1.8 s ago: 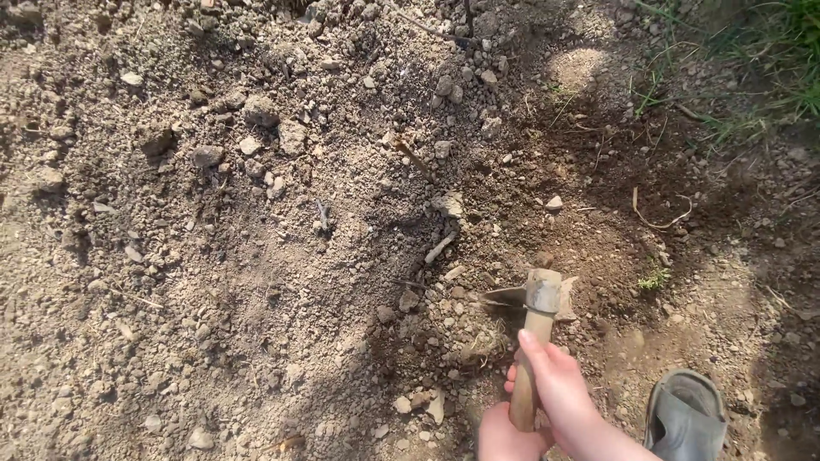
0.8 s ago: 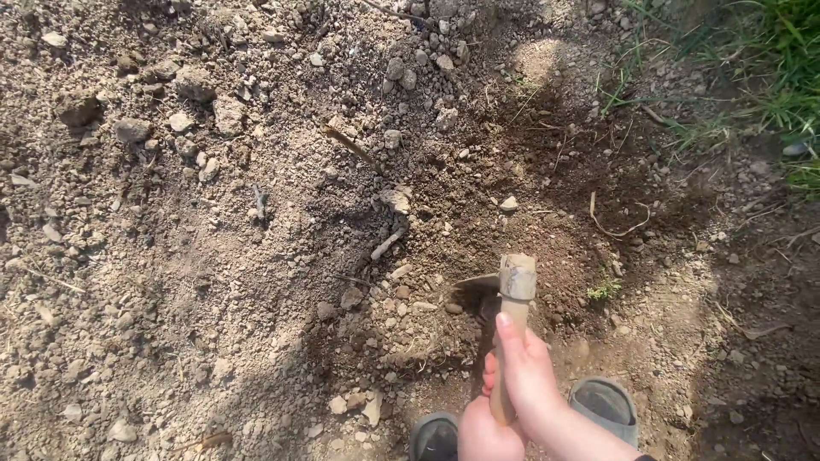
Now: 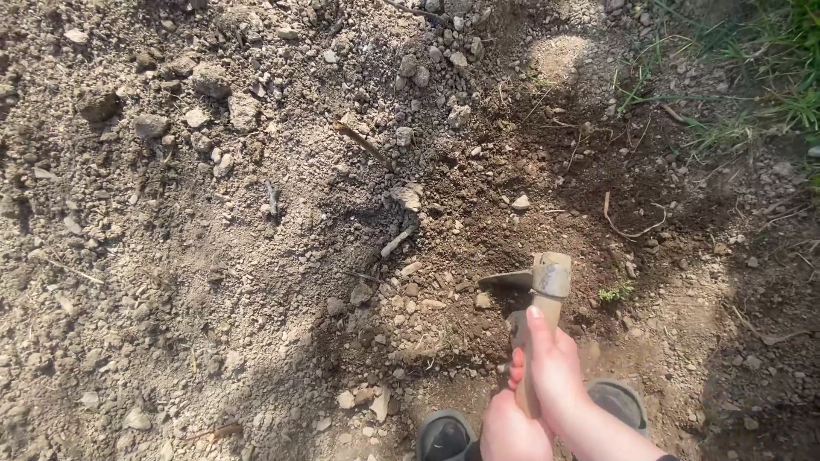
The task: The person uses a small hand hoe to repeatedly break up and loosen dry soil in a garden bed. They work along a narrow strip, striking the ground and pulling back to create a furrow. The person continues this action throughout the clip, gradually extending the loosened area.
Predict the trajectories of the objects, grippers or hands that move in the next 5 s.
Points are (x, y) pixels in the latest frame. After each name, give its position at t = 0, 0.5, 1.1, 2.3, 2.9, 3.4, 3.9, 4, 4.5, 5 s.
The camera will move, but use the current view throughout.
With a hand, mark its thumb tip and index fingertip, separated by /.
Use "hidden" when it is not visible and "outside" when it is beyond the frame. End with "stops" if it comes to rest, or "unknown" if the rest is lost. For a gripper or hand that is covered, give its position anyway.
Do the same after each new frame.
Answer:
small hand hoe with wooden handle: (543, 305) (590, 198) (613, 270) (723, 213) (700, 282) (777, 267) (701, 304) (739, 288) (701, 293) (777, 256)
left hand: (545, 382)/(538, 408) (584, 288)/(575, 316) (597, 354)/(590, 382) (690, 313)/(660, 313) (680, 355)/(657, 380) (721, 346)/(698, 350) (667, 372)/(646, 389) (709, 355)/(681, 376) (675, 352)/(649, 375) (730, 336)/(707, 351)
right hand: (532, 309)/(523, 345) (550, 243)/(564, 238) (572, 310)/(582, 307) (670, 236)/(678, 249) (654, 306)/(666, 312) (721, 283)/(736, 288) (656, 321)/(670, 335) (686, 297)/(696, 305) (654, 304)/(665, 312) (774, 250)/(719, 271)

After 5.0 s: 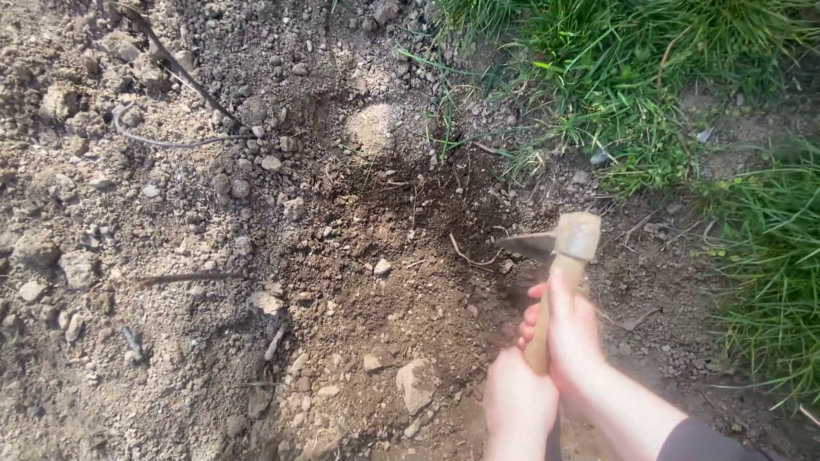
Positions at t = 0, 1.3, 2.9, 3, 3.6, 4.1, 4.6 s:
small hand hoe with wooden handle: (566, 269) (444, 378) (372, 392) (380, 394) (354, 429) (275, 377) (282, 436)
left hand: (547, 355)/(540, 371) outside outside outside outside outside outside
right hand: (557, 267)/(530, 293) (413, 424)/(423, 427) (564, 451)/(572, 438) outside/(437, 433) (342, 460)/outside (270, 397)/(274, 431) (273, 457)/outside

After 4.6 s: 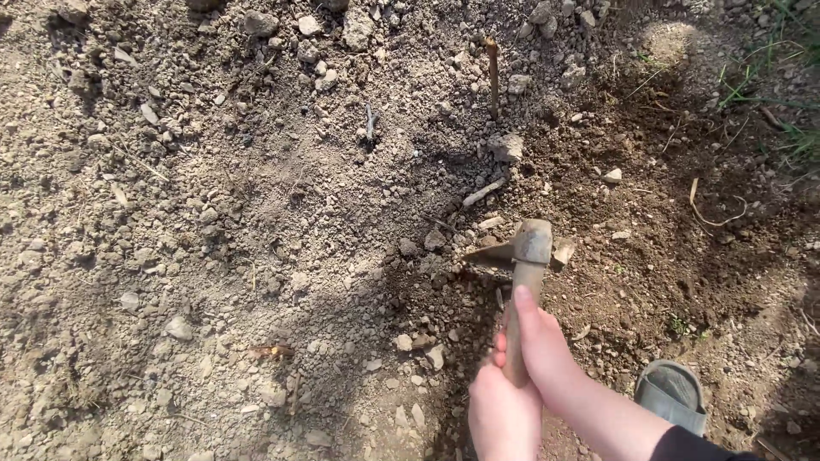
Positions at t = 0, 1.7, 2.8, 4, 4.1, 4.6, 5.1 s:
small hand hoe with wooden handle: (527, 275) (448, 308) (562, 235) (635, 319) (621, 328) (748, 251) (685, 317)
left hand: (525, 357)/(522, 379) (477, 422)/(491, 447) (566, 339)/(565, 349) (623, 393)/(622, 422) (611, 415)/(611, 437) (715, 340)/(698, 364) (671, 408)/(650, 418)
right hand: (517, 288)/(504, 325) (441, 323)/(443, 353) (554, 254)/(538, 292) (582, 358)/(598, 359) (574, 375)/(591, 378) (666, 299)/(691, 304) (631, 358)/(651, 364)

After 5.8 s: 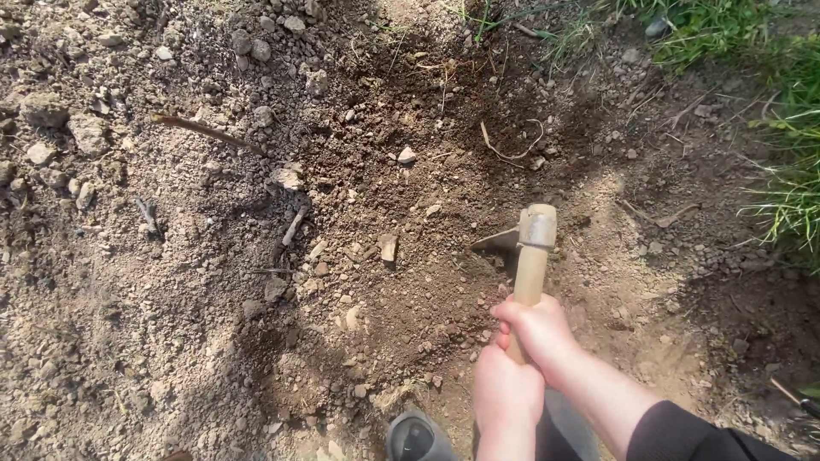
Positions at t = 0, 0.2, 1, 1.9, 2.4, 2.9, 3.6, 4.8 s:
small hand hoe with wooden handle: (530, 260) (528, 278) (549, 268) (527, 278) (584, 178) (576, 247) (680, 215) (691, 235)
left hand: (531, 350)/(527, 352) (529, 362)/(531, 380) (552, 349)/(539, 364) (533, 377)/(526, 385) (549, 254)/(557, 302) (547, 314)/(562, 372) (642, 263)/(622, 303) (654, 286)/(621, 323)
right hand: (491, 316)/(505, 315) (488, 334)/(504, 334) (513, 319)/(526, 313) (557, 265)/(510, 301) (595, 176)/(553, 204) (591, 245)/(551, 275) (703, 214)/(645, 230) (721, 237)/(658, 249)

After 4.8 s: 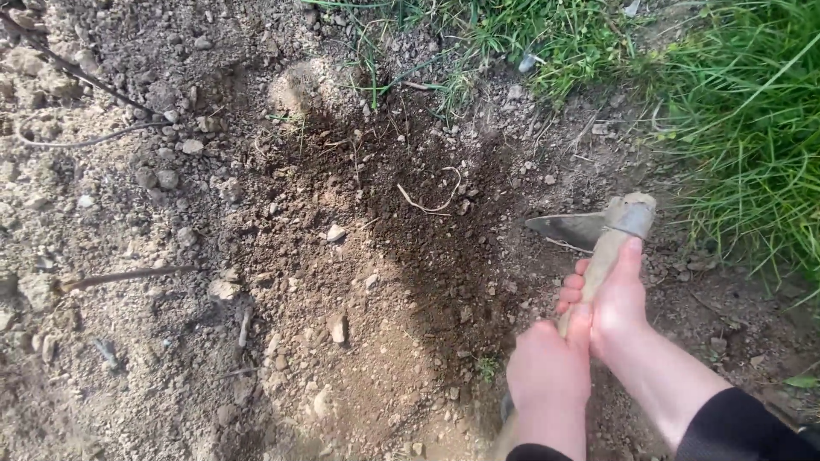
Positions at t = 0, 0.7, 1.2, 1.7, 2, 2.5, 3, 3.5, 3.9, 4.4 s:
small hand hoe with wooden handle: (610, 246) (589, 262) (587, 275) (570, 274) (527, 291) (468, 263) (409, 371) (336, 287) (377, 390) (334, 331)
left hand: (583, 308)/(566, 349) (565, 324)/(547, 362) (563, 346)/(545, 380) (549, 360)/(539, 387) (518, 360)/(526, 395) (452, 354)/(469, 387) (406, 450)/outside (348, 378)/(380, 395) outside (344, 422)/(380, 438)
right hand: (640, 241)/(584, 265) (618, 258)/(563, 282) (618, 274)/(561, 299) (601, 274)/(541, 305) (548, 280)/(512, 317) (468, 275)/(449, 298) (401, 388)/(400, 419) (316, 366)/(325, 365) (372, 458)/(377, 458) (321, 409)/(328, 409)

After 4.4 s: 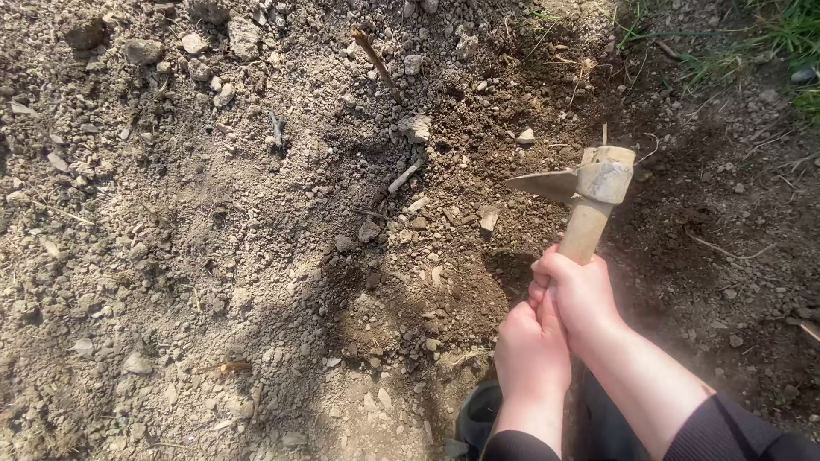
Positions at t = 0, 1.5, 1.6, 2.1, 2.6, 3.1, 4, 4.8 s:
small hand hoe with wooden handle: (589, 210) (491, 290) (488, 259) (460, 253) (432, 290) (384, 338) (337, 361) (414, 302)
left hand: (547, 292)/(550, 325) (487, 374)/(506, 387) (482, 353)/(502, 370) (438, 329)/(448, 356) (419, 370)/(429, 393) (373, 406)/(397, 434) (329, 430)/(360, 445) (398, 377)/(421, 409)
right hand: (534, 271)/(552, 271) (482, 321)/(487, 328) (485, 296)/(479, 304) (463, 270)/(449, 288) (429, 305)/(415, 331) (382, 345)/(378, 374) (336, 366)/(337, 391) (417, 316)/(407, 339)

